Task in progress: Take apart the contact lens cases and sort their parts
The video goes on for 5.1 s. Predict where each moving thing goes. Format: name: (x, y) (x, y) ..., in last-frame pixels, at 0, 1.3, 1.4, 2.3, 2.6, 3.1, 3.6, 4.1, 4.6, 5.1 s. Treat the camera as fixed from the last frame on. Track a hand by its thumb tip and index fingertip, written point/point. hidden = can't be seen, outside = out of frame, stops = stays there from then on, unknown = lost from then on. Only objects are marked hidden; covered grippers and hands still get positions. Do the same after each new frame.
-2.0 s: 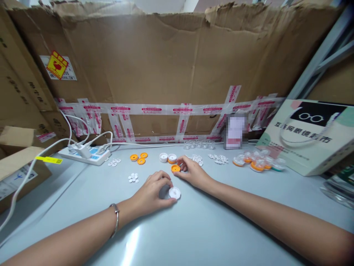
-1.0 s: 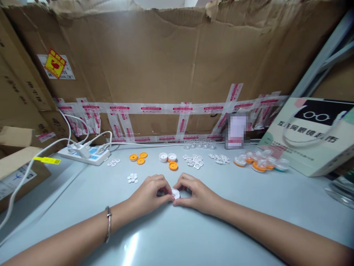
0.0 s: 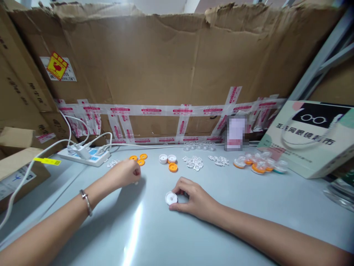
small white gear: (169, 199) (169, 203) (169, 202) (137, 183) hidden hidden hidden hidden hidden hidden
small white gear: hidden hidden hidden (173, 204) (171, 203) (172, 203) (172, 202) (173, 202) (130, 180) hidden
left hand: (135, 177)/(136, 182) (166, 200)/(168, 202) (167, 200)/(169, 202) (142, 177)/(142, 181) (169, 198)/(168, 199) (171, 199)/(170, 202) (172, 200)/(172, 204) (172, 197)/(172, 200) (127, 179)/(128, 183) (110, 176)/(109, 180)
right hand: (171, 209)/(174, 199) (174, 211)/(169, 206) (174, 212)/(169, 206) (176, 209)/(171, 199) stops

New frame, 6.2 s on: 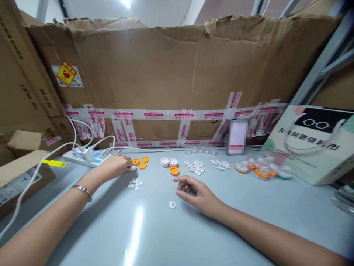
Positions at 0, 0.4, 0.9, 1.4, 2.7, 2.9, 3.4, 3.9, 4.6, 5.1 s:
small white ring gear: (173, 205) (173, 205) (172, 210) (113, 166) hidden hidden hidden hidden hidden hidden
clear dome cap: hidden hidden (260, 164) (241, 164) (176, 191) stops
white and orange case cup: hidden hidden (260, 169) (240, 169) (174, 196) stops
left hand: (128, 167)/(127, 172) (142, 171)/(141, 175) (169, 208)/(170, 213) (110, 167)/(111, 169) (171, 215)/(165, 195) (181, 209)/(169, 196) (173, 204)/(167, 198) (176, 207)/(168, 198) (177, 207)/(166, 197) (176, 204)/(168, 196)
right hand: (177, 192)/(173, 183) (179, 190)/(174, 184) (213, 155)/(213, 157) (238, 161)/(243, 161) (170, 201)/(174, 191) (168, 202)/(177, 191) (173, 203)/(179, 195) (171, 205)/(177, 187) (169, 213)/(179, 187) (174, 205)/(176, 174)

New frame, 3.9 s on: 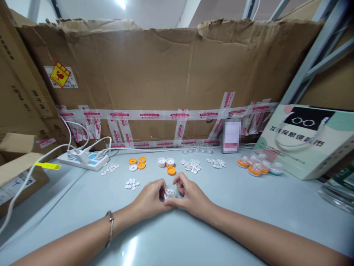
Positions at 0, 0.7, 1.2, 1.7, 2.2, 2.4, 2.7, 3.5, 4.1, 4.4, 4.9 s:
right hand: (167, 203)/(174, 185) (166, 211)/(175, 185) (170, 203)/(172, 173) (182, 176)/(186, 171) (181, 177)/(186, 174) (168, 203)/(176, 182) (176, 183)/(184, 176) (170, 201)/(165, 178) (166, 204)/(168, 178) (171, 199)/(164, 183) (170, 201)/(165, 191)

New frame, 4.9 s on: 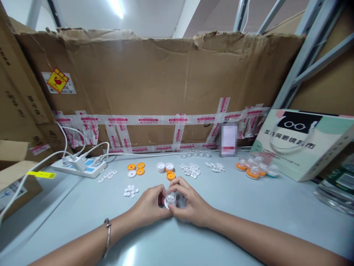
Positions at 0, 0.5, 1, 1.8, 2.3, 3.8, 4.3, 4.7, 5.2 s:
clear dome cap: (171, 197) (170, 196) (171, 198) (172, 199) (188, 166) hidden hidden hidden hidden
white and orange case cup: (169, 203) (170, 202) (170, 204) (170, 205) (170, 207) (168, 207) (168, 208) (169, 210) (172, 213)
white lens basket holder: (171, 199) (170, 199) (171, 200) (172, 201) (171, 205) (169, 201) (171, 194) (177, 180) (171, 191)
left hand: (169, 210)/(164, 203) (172, 211)/(165, 203) (172, 212)/(165, 205) (176, 216)/(166, 206) (173, 217)/(167, 207) (172, 215)/(163, 208) (172, 216)/(165, 207) (169, 220)/(172, 211) (169, 197)/(173, 186)
right hand: (171, 209)/(167, 198) (170, 209)/(167, 193) (172, 210)/(168, 197) (168, 213)/(172, 200) (184, 169)/(182, 158) (169, 206)/(166, 206) (174, 197)/(166, 199) (177, 184)/(173, 175) (174, 192)/(172, 191)

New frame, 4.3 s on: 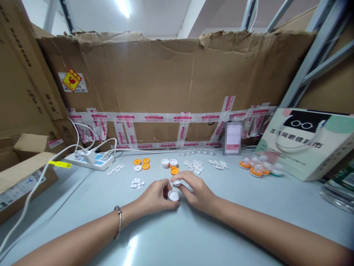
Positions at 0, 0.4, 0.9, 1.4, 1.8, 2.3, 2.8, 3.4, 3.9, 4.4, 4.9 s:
white lens basket holder: (176, 183) (182, 171) (176, 180) (174, 183) (175, 185) (176, 185) (169, 178) (168, 175) (174, 178) (176, 184) (177, 182)
small white lens basket lid: hidden hidden hidden hidden (177, 186) (177, 186) (189, 167) hidden hidden hidden hidden
left hand: (176, 203)/(170, 195) (174, 206)/(177, 199) (175, 185)/(178, 176) (174, 185)/(178, 185) (174, 186)/(175, 188) (175, 186)/(173, 190) (169, 182)/(171, 178) (168, 177)/(170, 171) (172, 181)/(177, 177) (174, 185)/(180, 183) (174, 185)/(180, 182)
right hand: (178, 185)/(171, 187) (182, 174)/(178, 167) (179, 180)/(177, 180) (176, 179)/(172, 183) (174, 183)/(170, 183) (174, 182)/(171, 183) (188, 164)/(188, 165) (189, 166)/(186, 165) (176, 181)/(176, 180) stops

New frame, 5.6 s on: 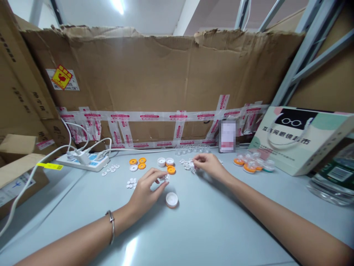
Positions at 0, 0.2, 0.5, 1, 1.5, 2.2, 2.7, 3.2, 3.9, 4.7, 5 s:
white and orange case cup: (172, 199) (172, 199) (172, 199) (172, 199) (172, 199) (173, 195) (168, 161) stops
white lens basket holder: (166, 178) (167, 176) (167, 179) (196, 154) (208, 159) hidden hidden hidden hidden hidden hidden
orange round gear base: (172, 206) (172, 206) (172, 206) (172, 206) (172, 206) (173, 201) (171, 200) stops
small white gear: hidden hidden hidden hidden hidden hidden (169, 199) (168, 199) (171, 199) (139, 182) (139, 183)
left hand: (166, 182)/(170, 175) (165, 181)/(169, 174) (166, 183)/(170, 175) (171, 189)/(175, 175) (168, 188)/(171, 182) (176, 206)/(171, 195) (172, 207)/(172, 196) (173, 208)/(172, 196) (172, 201)/(170, 199) (137, 181)/(139, 186) (139, 177)/(138, 185)
right hand: (193, 164)/(192, 165) (197, 164)/(195, 165) (188, 163)/(188, 164) (195, 156)/(195, 156) (208, 160)/(209, 159) (173, 205)/(174, 196) (163, 176)/(162, 173) (163, 171)/(163, 167) (171, 211)/(172, 199) stops

